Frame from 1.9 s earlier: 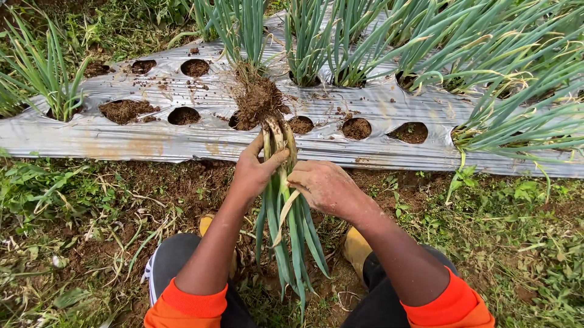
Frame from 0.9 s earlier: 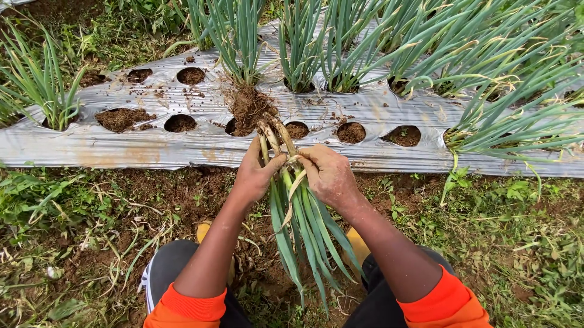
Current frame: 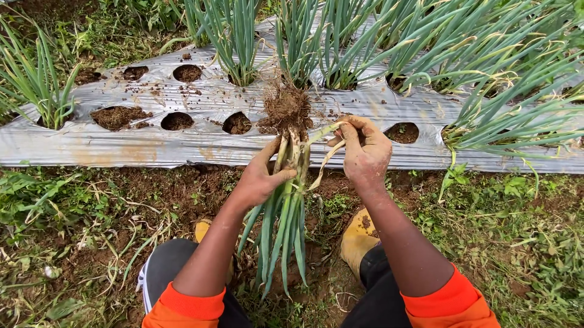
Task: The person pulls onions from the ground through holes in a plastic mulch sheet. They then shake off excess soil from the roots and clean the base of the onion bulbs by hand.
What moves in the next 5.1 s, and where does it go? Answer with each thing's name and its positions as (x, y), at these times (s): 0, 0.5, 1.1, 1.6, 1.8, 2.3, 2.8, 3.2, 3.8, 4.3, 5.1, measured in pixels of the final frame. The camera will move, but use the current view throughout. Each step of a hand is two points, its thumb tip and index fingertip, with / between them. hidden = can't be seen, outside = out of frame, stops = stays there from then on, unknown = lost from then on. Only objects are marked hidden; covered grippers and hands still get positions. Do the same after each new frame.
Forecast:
bunch of green onions with soil-covered roots: (287, 178) (290, 183) (284, 178) (284, 175) (283, 165) (271, 171) (283, 183) (281, 180) (275, 174) (273, 178) (286, 179)
left hand: (289, 173)/(274, 142) (295, 181)/(288, 147) (287, 180)/(277, 151) (292, 178)/(275, 150) (287, 179)/(277, 147) (278, 166)/(262, 147) (270, 148)/(266, 139) (262, 145)/(261, 136) (270, 147)/(261, 135) (267, 150)/(259, 142) (288, 162)/(268, 142)
right hand: (344, 126)/(339, 123) (383, 106)/(378, 106) (347, 146)/(341, 140) (315, 147)/(315, 152) (321, 144)/(319, 147) (360, 140)/(365, 132) (342, 149)/(345, 150) (309, 156)/(304, 143) (286, 175)/(289, 154) (282, 166)/(275, 152) (305, 140)/(299, 141)

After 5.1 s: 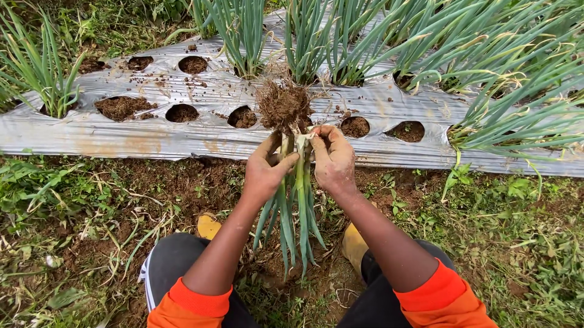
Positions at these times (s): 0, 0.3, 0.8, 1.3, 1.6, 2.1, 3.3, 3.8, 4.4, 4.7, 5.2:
bunch of green onions with soil-covered roots: (294, 175) (300, 176) (297, 172) (299, 164) (283, 174) (292, 165) (280, 165) (288, 173) (289, 175) (261, 161) (277, 175)
left hand: (296, 157)/(276, 137) (312, 176)/(291, 148) (300, 174)/(282, 151) (296, 180)/(286, 155) (279, 184)/(273, 180) (295, 175)/(280, 154) (274, 178)/(262, 158) (284, 184)/(274, 161) (279, 186)/(275, 162) (258, 177)/(251, 155) (284, 149)/(269, 139)
right hand: (315, 136)/(309, 137) (318, 131)/(313, 132) (309, 135)/(305, 135) (328, 128)/(323, 127) (463, 84)/(466, 82) (309, 157)/(308, 136) (304, 150)/(308, 152) (297, 158)/(302, 162) (300, 174)/(305, 173) (364, 132)/(366, 139) (345, 151)/(354, 152)

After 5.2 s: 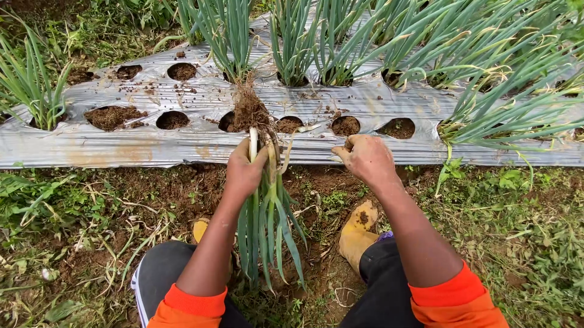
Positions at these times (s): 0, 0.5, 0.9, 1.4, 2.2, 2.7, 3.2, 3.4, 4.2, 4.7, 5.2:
bunch of green onions with soil-covered roots: (266, 178) (273, 173) (272, 175) (274, 177) (276, 180) (273, 180) (280, 181) (279, 182) (272, 182) stops
left hand: (272, 152)/(258, 142) (260, 150)/(254, 140) (272, 152)/(240, 146) (277, 148)/(239, 148) (282, 147)/(244, 148) (282, 150)/(257, 147) (283, 158)/(270, 156) (280, 160)/(261, 155) (255, 141)/(257, 141) (262, 130)/(260, 139) (261, 144)/(250, 137)
right hand: (334, 151)/(343, 151) (314, 156)/(313, 158) (285, 183)/(285, 162) (290, 164)/(283, 155) (294, 160)/(291, 157) (285, 166)/(288, 162) (315, 138)/(314, 137) (346, 119)/(343, 130) (324, 151)/(326, 156) (289, 184)/(290, 175) (284, 181)/(287, 183)

